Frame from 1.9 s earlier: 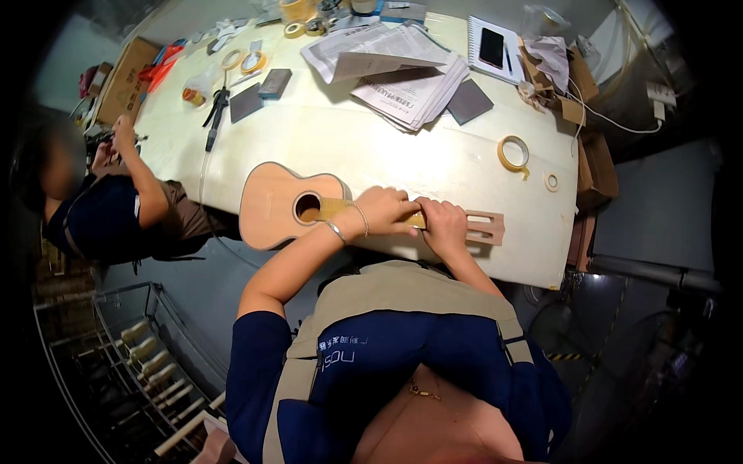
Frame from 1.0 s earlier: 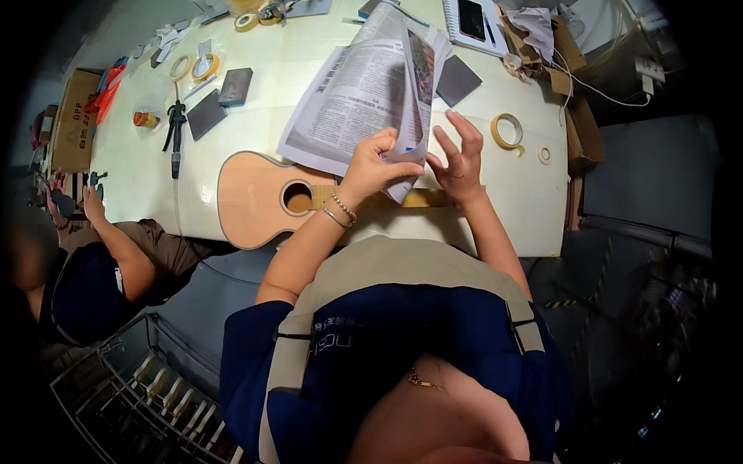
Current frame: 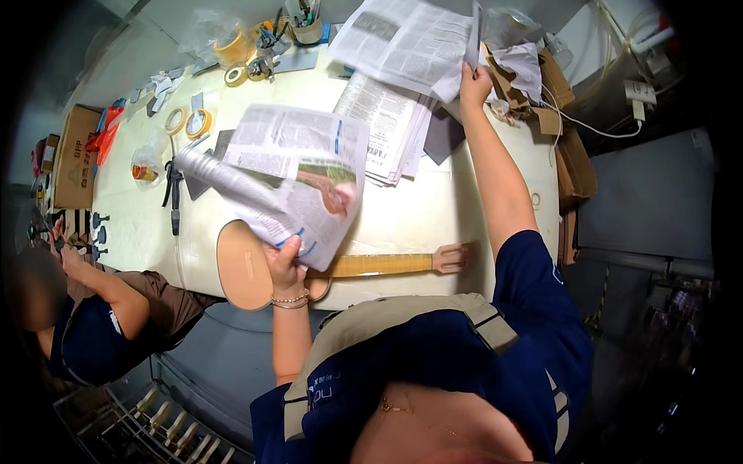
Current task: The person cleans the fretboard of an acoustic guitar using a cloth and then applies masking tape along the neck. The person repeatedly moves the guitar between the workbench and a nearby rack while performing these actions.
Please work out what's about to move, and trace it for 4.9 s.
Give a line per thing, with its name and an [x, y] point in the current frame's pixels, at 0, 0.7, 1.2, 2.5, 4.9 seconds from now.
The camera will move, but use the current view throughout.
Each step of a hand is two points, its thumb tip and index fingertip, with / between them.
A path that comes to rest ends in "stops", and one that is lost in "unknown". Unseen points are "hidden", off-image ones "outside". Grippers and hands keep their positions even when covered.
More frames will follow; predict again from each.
small wooden guitar: [325, 271] [325, 271] [325, 271] [316, 264] outside
newspaper sheet with color photo: [290, 180] [383, 222] [401, 291] [293, 270] hidden
black-and-white newspaper sheet: [404, 44] [435, 114] stops
left hand: [293, 238]/[280, 206] [380, 256]/[370, 231] [386, 296]/[380, 280] [293, 266]/[284, 247] outside
right hand: [461, 62]/[466, 62] [413, 194]/[428, 184] [396, 275]/[383, 258] [401, 233]/[403, 234] [331, 367]/[331, 365]

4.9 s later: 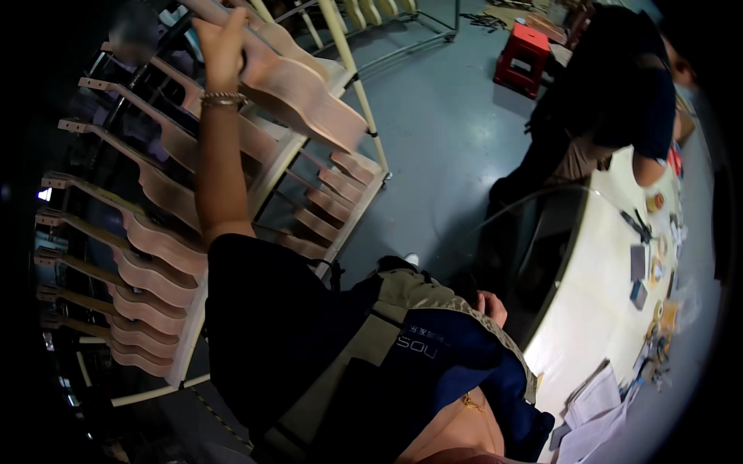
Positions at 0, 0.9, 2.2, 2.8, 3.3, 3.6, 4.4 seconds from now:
small wooden guitar: [273, 77] [267, 54] hidden hidden hidden hidden hidden
left hand: [242, 10]/[217, 2] [244, 8]/[219, 16] [537, 399]/[538, 419] [559, 369]/[573, 373] [571, 369]/[569, 369] [582, 361]/[581, 368] [563, 380]/[566, 382]
right hand: [483, 294]/[482, 293] [452, 232]/[454, 232] [513, 420]/[532, 423] [517, 417]/[520, 417] stops

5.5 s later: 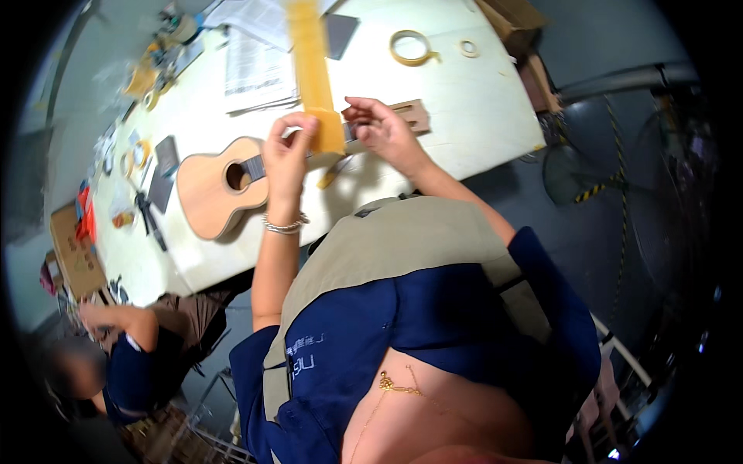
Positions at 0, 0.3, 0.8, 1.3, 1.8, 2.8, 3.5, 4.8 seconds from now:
small wooden guitar with inlaid fretboard: [258, 169] [274, 159] [265, 166] stops
yellow fretboard cover strip: [312, 72] [480, 85] [516, 106] stops
yellow masking tape roll: [409, 48] [409, 48] [409, 48] [394, 70] [377, 102] [434, 108] [429, 111] [423, 109]
blade with yellow handle: [334, 172] [334, 172] [334, 172] [334, 172] [334, 172] [334, 172] [334, 172] [368, 132]
left hand: [312, 120]/[309, 121] [385, 123]/[386, 116] [338, 155]/[332, 128] [351, 147]/[343, 133] [343, 123]/[348, 121] [247, 168]/[226, 163] [312, 173]/[281, 146] [374, 136]/[355, 113]
right hand: [356, 132]/[346, 105] [471, 106]/[471, 100] [471, 91]/[478, 80] [390, 70]/[392, 48] [360, 123]/[361, 99] [406, 112]/[433, 75] [402, 116]/[419, 81] [394, 112]/[390, 95]

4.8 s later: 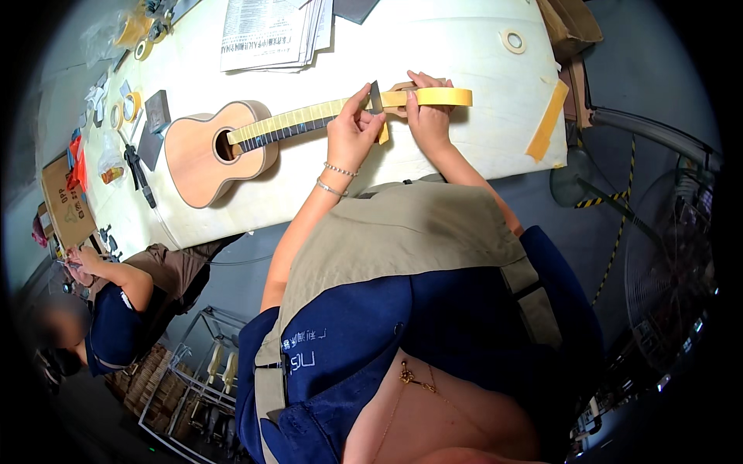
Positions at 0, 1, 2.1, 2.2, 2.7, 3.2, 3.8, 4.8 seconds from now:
yellow masking tape roll: [445, 97] [491, 105] [457, 93] [456, 92] [453, 96] [450, 98] [386, 52] [437, 20]
blade with yellow handle: [378, 111] [370, 145] [370, 145] [370, 145] [391, 139] [376, 111] [377, 113] [375, 144]
left hand: [384, 119]/[367, 89] [253, 149]/[253, 151] [280, 156]/[244, 133] [286, 153]/[246, 132] [390, 151]/[387, 133] [379, 117]/[363, 91] [378, 120]/[364, 94] [204, 126]/[179, 121]
right hand: [411, 94]/[410, 74] [512, 94]/[500, 68] [420, 93]/[468, 60] [418, 95]/[464, 61] [415, 93]/[450, 64] [413, 97]/[437, 67] [387, 91]/[379, 71] [415, 86]/[409, 69]

